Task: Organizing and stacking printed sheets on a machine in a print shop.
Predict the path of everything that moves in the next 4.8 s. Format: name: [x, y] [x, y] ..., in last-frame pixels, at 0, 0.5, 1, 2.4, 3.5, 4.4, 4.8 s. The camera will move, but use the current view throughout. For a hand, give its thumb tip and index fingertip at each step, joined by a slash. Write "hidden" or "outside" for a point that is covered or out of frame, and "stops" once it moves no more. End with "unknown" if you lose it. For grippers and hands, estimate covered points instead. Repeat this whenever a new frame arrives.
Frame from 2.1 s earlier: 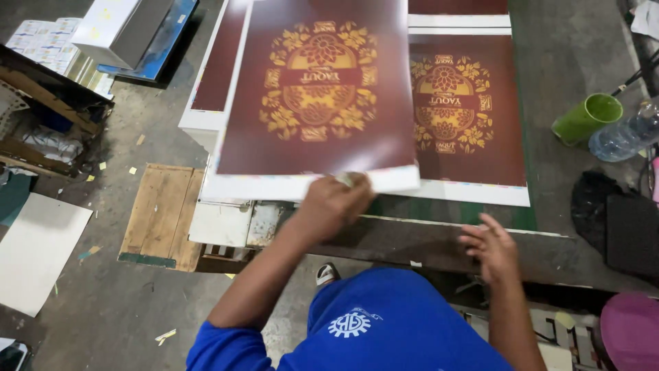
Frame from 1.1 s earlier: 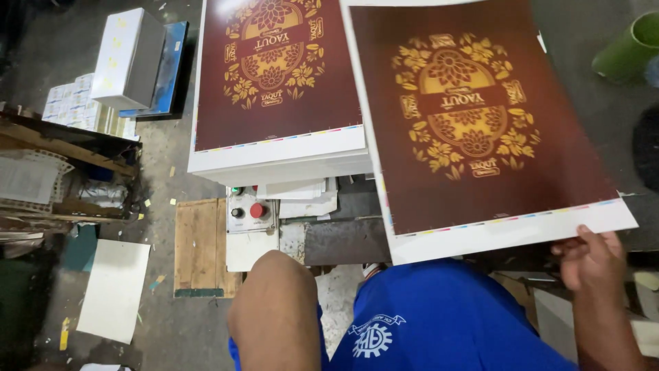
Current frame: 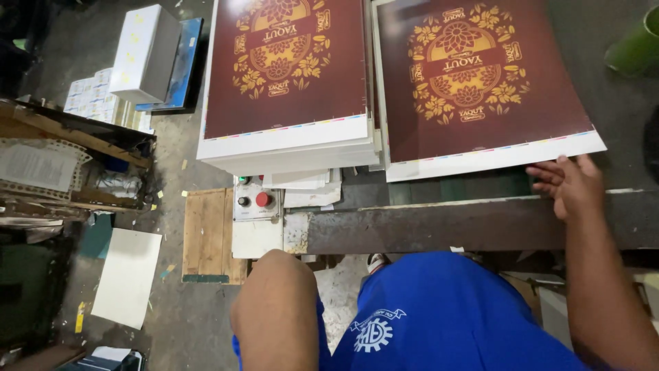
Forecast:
maroon and gold printed sheet: [468, 66] [464, 47] [464, 47] hidden hidden hidden hidden
maroon and gold printed sheet: [282, 36] [282, 36] [282, 36] [469, 86] outside outside hidden
maroon and gold printed sheet: hidden hidden hidden [280, 53] [339, 65] [451, 86] [440, 36]
maroon and gold printed sheet: hidden hidden hidden hidden [230, 65] [263, 47] [259, 46]
right hand: [562, 161]/[565, 153] [552, 199]/[566, 185] [543, 223]/[549, 207] [567, 177]/[569, 167] [448, 180]/[434, 171] [547, 180]/[548, 174] [532, 121]/[524, 117]

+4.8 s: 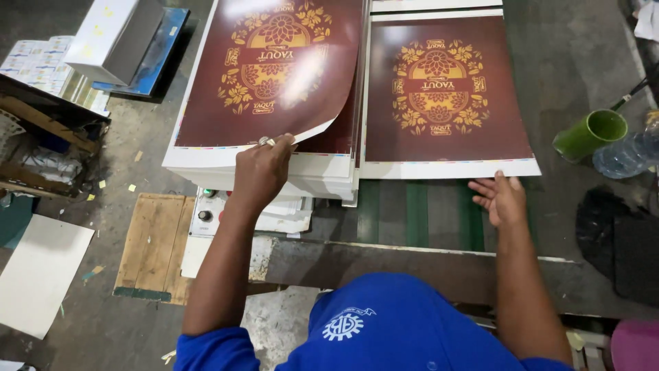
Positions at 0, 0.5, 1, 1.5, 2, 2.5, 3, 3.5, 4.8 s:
maroon and gold printed sheet: [441, 88] [460, 37] [460, 37] [460, 37] hidden hidden hidden hidden hidden
maroon and gold printed sheet: [274, 58] [348, 107] [445, 127] [455, 157] [441, 102] [444, 60] [444, 60] [444, 60] hidden
maroon and gold printed sheet: hidden [234, 63] [234, 63] [284, 55] [300, 77] [332, 108] [431, 115] [451, 161] [456, 55]
maroon and gold printed sheet: hidden hidden hidden hidden hidden [217, 79] [217, 79] [281, 59] [364, 120]
left hand: [292, 148]/[293, 141] [416, 240]/[409, 219] [330, 181]/[324, 150] [293, 141]/[291, 138] [332, 175]/[327, 174] [396, 233]/[392, 214] [338, 170]/[332, 149] [308, 150]/[308, 143] [351, 187]/[349, 181]
right hand: [499, 174]/[492, 169] [432, 239]/[422, 222] [527, 250]/[530, 241] [528, 260]/[533, 251] [498, 183]/[494, 179] [427, 231]/[421, 216] [508, 237]/[511, 228] [523, 267]/[524, 260] [476, 232]/[472, 220]

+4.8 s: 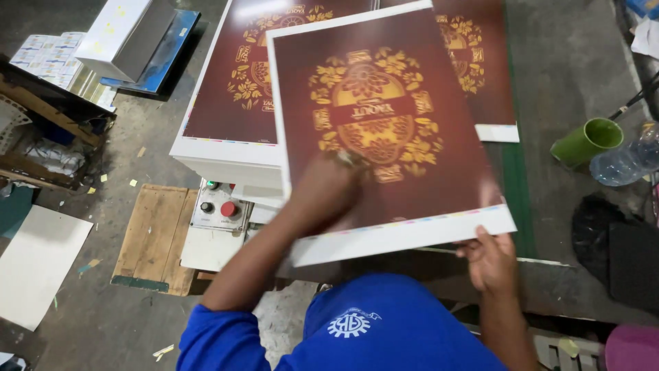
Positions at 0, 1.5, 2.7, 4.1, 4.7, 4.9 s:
maroon and gold printed sheet: [373, 113] [441, 98] [441, 98] hidden hidden hidden
maroon and gold printed sheet: [249, 60] [284, 51] [463, 161] [451, 72] [450, 4] [450, 4]
maroon and gold printed sheet: hidden hidden [288, 55] [317, 101] [309, 75] [339, 66]
left hand: [357, 180]/[355, 174] [285, 128]/[288, 130] [302, 150]/[302, 140] [358, 201]/[357, 189] [356, 190]/[356, 178] [390, 198]/[390, 184]
right hand: [477, 230]/[473, 218] [509, 215]/[506, 207] [545, 281]/[550, 270] [427, 165]/[443, 144] [420, 161]/[423, 144] [407, 212]/[399, 211]

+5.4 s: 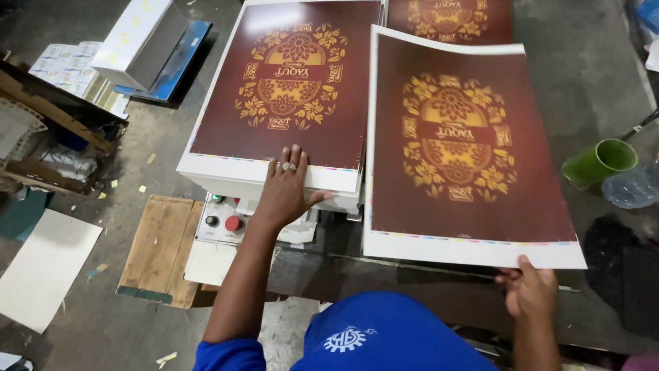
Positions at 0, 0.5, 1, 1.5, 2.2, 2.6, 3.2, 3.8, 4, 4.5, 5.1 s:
maroon and gold printed sheet: [457, 136] [453, 117] [479, 66] [479, 66] [479, 66] hidden hidden hidden hidden hidden hidden
maroon and gold printed sheet: [291, 76] [292, 70] [292, 77] [376, 115] [458, 171] [447, 122] [457, 51] [457, 51] [457, 51] hidden hidden
maroon and gold printed sheet: hidden hidden hidden [260, 75] [296, 73] [296, 75] [351, 120] [447, 149] [463, 171] [452, 146] [456, 102]
maroon and gold printed sheet: hidden hidden hidden hidden hidden hidden [244, 90] [244, 90] [301, 76] [313, 92] [351, 130]
left hand: [328, 189]/[305, 151] [310, 181]/[304, 161] [299, 170]/[300, 161] [406, 241]/[402, 213] [309, 177]/[308, 162] [298, 156]/[293, 165] [399, 243]/[400, 225] [320, 189]/[314, 153] [317, 183]/[312, 155] [318, 164]/[314, 166] [402, 250]/[399, 232]
right hand: [521, 256]/[523, 248] [496, 211]/[495, 206] [479, 202]/[477, 193] [449, 230]/[445, 220] [525, 278]/[528, 270] [496, 204]/[494, 199] [423, 252]/[414, 229] [528, 273]/[529, 267] [542, 292]/[543, 282] [506, 245]/[507, 237] [435, 251]/[428, 236]

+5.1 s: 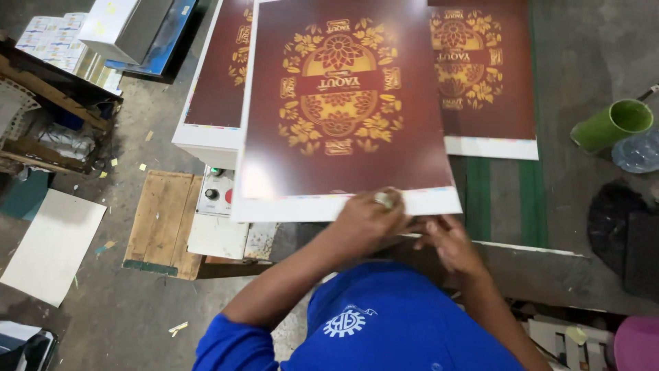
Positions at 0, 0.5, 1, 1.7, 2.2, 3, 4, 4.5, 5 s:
maroon and gold printed sheet: [340, 87] [426, 114] [470, 149] [463, 65] [463, 65] [463, 65] hidden hidden hidden
maroon and gold printed sheet: [224, 52] [224, 52] [289, 32] [299, 74] [356, 103] [469, 166] [449, 20] stops
maroon and gold printed sheet: hidden hidden hidden [201, 74] [201, 74] [285, 32] [293, 88] [369, 105] [465, 142]
left hand: [402, 220]/[399, 202] [333, 159]/[327, 129] [299, 117]/[299, 115] [328, 178]/[327, 167] [408, 230]/[404, 203] [303, 129]/[300, 120] [339, 197]/[336, 184] [378, 200]/[379, 188] [332, 156]/[308, 114]
right hand: [436, 221]/[430, 206] [518, 230]/[520, 223] [541, 261]/[546, 252] [504, 220]/[505, 211] [442, 220]/[433, 209] [546, 282]/[550, 272] [482, 217]/[482, 204] [468, 224]/[465, 214] [536, 266]/[539, 257]

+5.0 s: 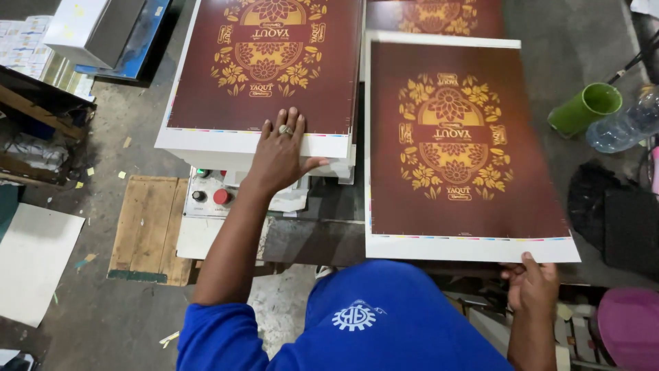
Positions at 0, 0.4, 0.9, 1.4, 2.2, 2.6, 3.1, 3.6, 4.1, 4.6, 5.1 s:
maroon and gold printed sheet: [453, 136] [441, 138] [429, 87] [425, 59] outside outside hidden hidden hidden hidden hidden
maroon and gold printed sheet: [270, 36] [270, 43] [266, 47] [260, 48] [322, 83] [434, 101] [432, 128] [437, 50] [468, 11] stops
maroon and gold printed sheet: hidden hidden hidden hidden [156, 54] [156, 54] [151, 15] [268, 21] [332, 22] [491, 87] [473, 122]
maroon and gold printed sheet: hidden hidden hidden hidden hidden hidden hidden hidden [361, 85] [361, 85] [324, 61]
left hand: [324, 156]/[298, 115] [311, 156]/[302, 137] [294, 144]/[293, 145] [290, 148]/[291, 150] [378, 210]/[375, 187] [324, 176]/[307, 136] [288, 143]/[286, 134] [288, 155]/[289, 147] [237, 106]/[240, 111] [434, 216]/[433, 192] [320, 175]/[314, 149]
right hand: [525, 252]/[527, 244] [510, 241]/[511, 233] [486, 171]/[483, 167] [479, 137]/[475, 135] [430, 194]/[422, 189] [516, 231]/[522, 219] [521, 238]/[523, 228] [502, 126]/[498, 122] [464, 184]/[462, 171] [461, 199]/[454, 192] [520, 226]/[517, 218]

